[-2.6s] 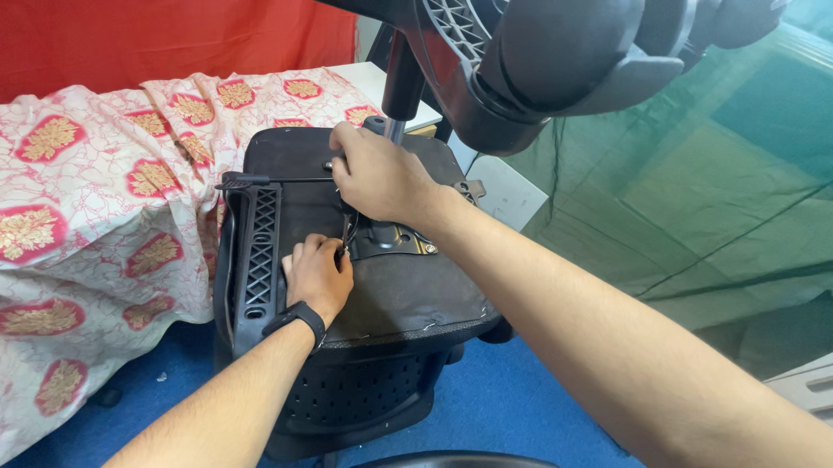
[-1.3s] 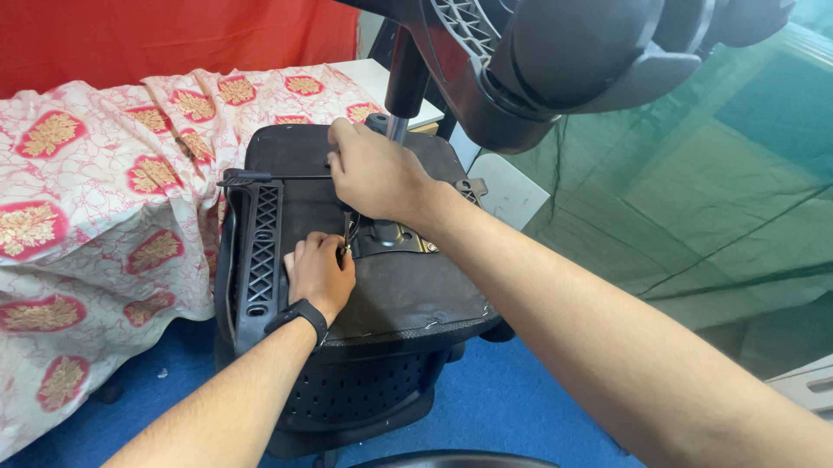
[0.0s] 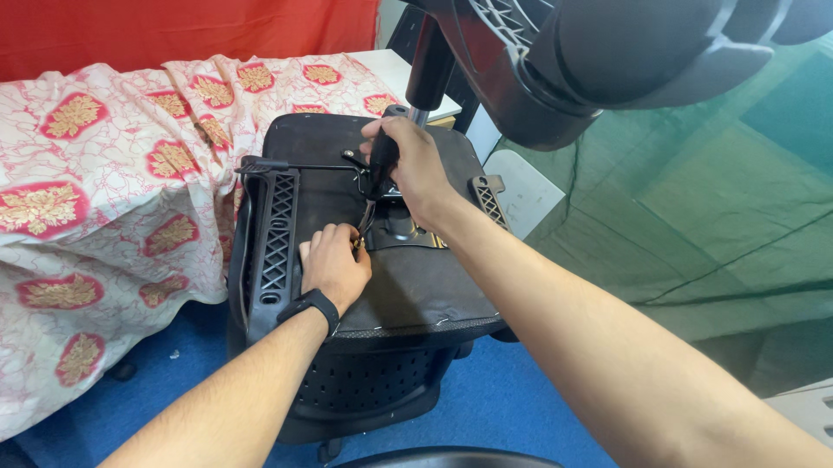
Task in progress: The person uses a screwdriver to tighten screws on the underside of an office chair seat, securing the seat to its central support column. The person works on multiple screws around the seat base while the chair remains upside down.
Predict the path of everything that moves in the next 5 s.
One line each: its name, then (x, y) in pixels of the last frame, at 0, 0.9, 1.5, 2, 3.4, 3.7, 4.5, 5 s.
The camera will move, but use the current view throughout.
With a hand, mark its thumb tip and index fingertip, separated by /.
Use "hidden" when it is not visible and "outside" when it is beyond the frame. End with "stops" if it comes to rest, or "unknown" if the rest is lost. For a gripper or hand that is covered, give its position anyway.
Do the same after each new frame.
right hand: (389, 118)/(368, 132) (365, 121)/(346, 126) (363, 116)/(359, 122) (360, 117)/(369, 124) (368, 133)/(380, 134) (368, 143)/(385, 149) (378, 143)/(391, 140) (366, 133)/(377, 132)

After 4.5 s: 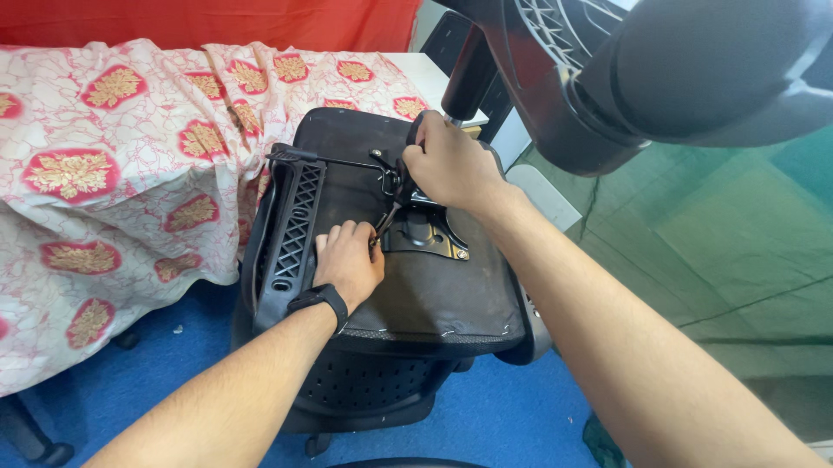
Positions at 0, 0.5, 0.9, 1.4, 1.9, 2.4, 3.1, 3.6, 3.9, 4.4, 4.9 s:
right hand: (411, 146)/(423, 144) (400, 134)/(411, 135) (409, 134)/(420, 134) (413, 139)/(422, 136) (419, 143)/(430, 135) (407, 148)/(419, 146) (399, 137)/(419, 159) (396, 140)/(416, 144) (397, 154)/(426, 170) (385, 146)/(419, 173) (409, 141)/(421, 156)

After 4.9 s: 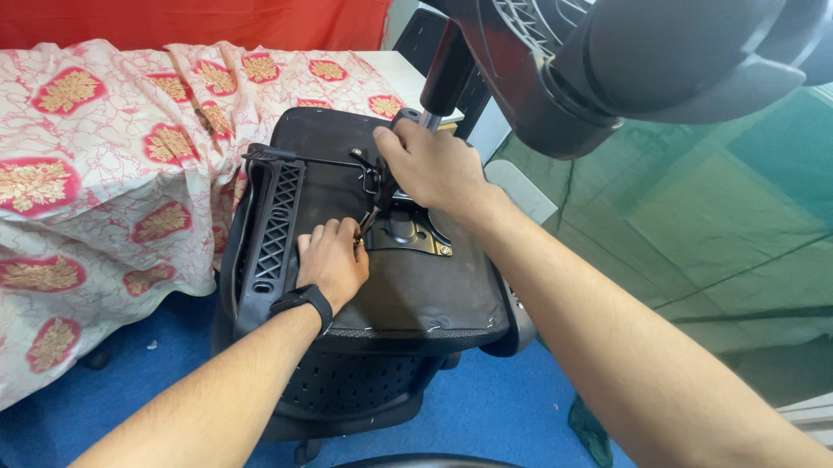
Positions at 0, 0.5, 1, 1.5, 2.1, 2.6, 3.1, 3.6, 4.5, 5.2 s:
right hand: (388, 137)/(400, 152) (377, 143)/(393, 149) (375, 158)/(405, 171) (383, 155)/(403, 163) (382, 139)/(400, 149) (386, 139)/(406, 151) (396, 150)/(409, 147) (386, 151)/(395, 144) (362, 146)/(385, 163) (377, 173)/(384, 151)

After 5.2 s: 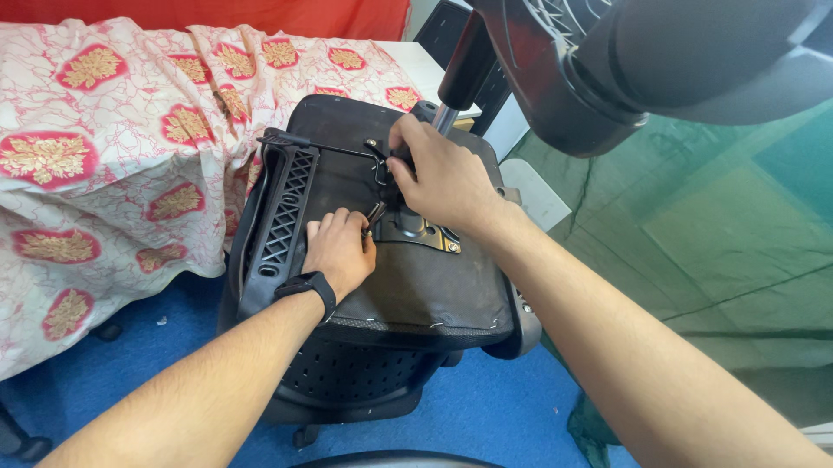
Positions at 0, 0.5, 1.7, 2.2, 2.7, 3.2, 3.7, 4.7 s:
right hand: (390, 164)/(399, 142) (388, 153)/(394, 138) (389, 149)/(404, 152) (384, 153)/(403, 158) (396, 137)/(413, 153) (408, 152)/(425, 158) stops

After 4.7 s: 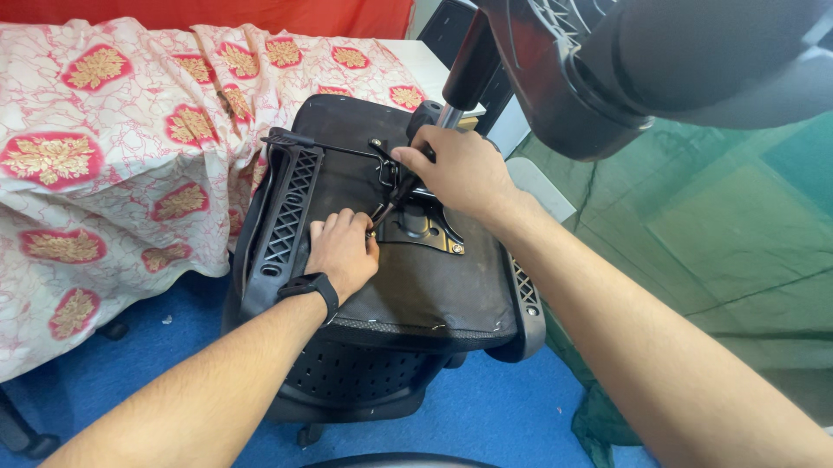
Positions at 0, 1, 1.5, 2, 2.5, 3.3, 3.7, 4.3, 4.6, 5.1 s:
black-handled screwdriver: (401, 191) (391, 196) (393, 197) (406, 188) (394, 196) (394, 200) (392, 201) (398, 188) (402, 192) (421, 210)
silver mounting plate screw: (370, 234) (369, 234) (371, 234) (375, 232) (378, 233) (379, 230) (378, 231) (376, 232) (379, 233) (388, 237)
right hand: (405, 156)/(423, 160) (381, 159)/(409, 155) (392, 156)/(404, 146) (416, 144)/(435, 138) (406, 148)/(417, 139) (396, 143)/(400, 142) (389, 147)/(407, 141) (391, 144)/(420, 154) (410, 157)/(420, 147) (434, 184)/(461, 191)

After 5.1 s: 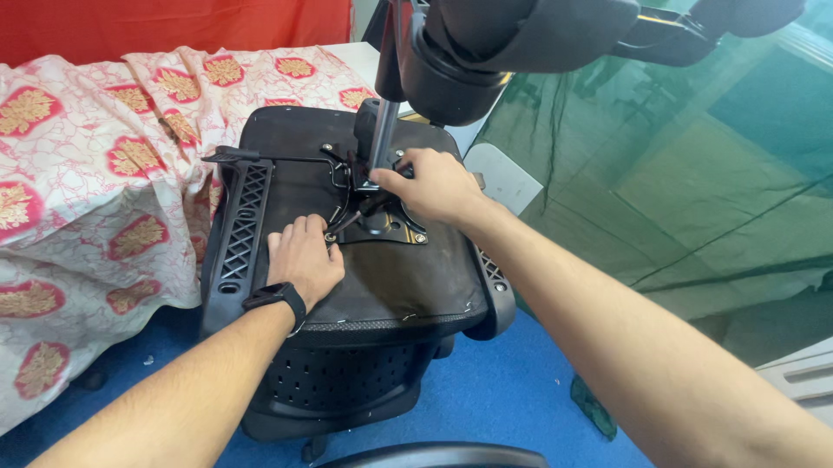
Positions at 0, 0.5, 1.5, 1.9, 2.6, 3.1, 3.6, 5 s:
black-handled screwdriver: (368, 205) (446, 274) (459, 278) (446, 297) (430, 318) (428, 326) (434, 320) (399, 288)
left hand: (332, 246)/(324, 229) (335, 239)/(329, 232) (331, 285)/(317, 245) (317, 278)/(307, 238) (310, 263)/(312, 256) (290, 251)/(294, 245) (223, 241)/(215, 229) (379, 312)/(378, 325)
right hand: (375, 177)/(406, 180) (455, 311)/(466, 294) (472, 310)/(478, 290) (460, 326)/(474, 310) (445, 360)/(461, 332) (450, 363)/(454, 342) (460, 353)/(460, 335) (386, 340)/(392, 321)

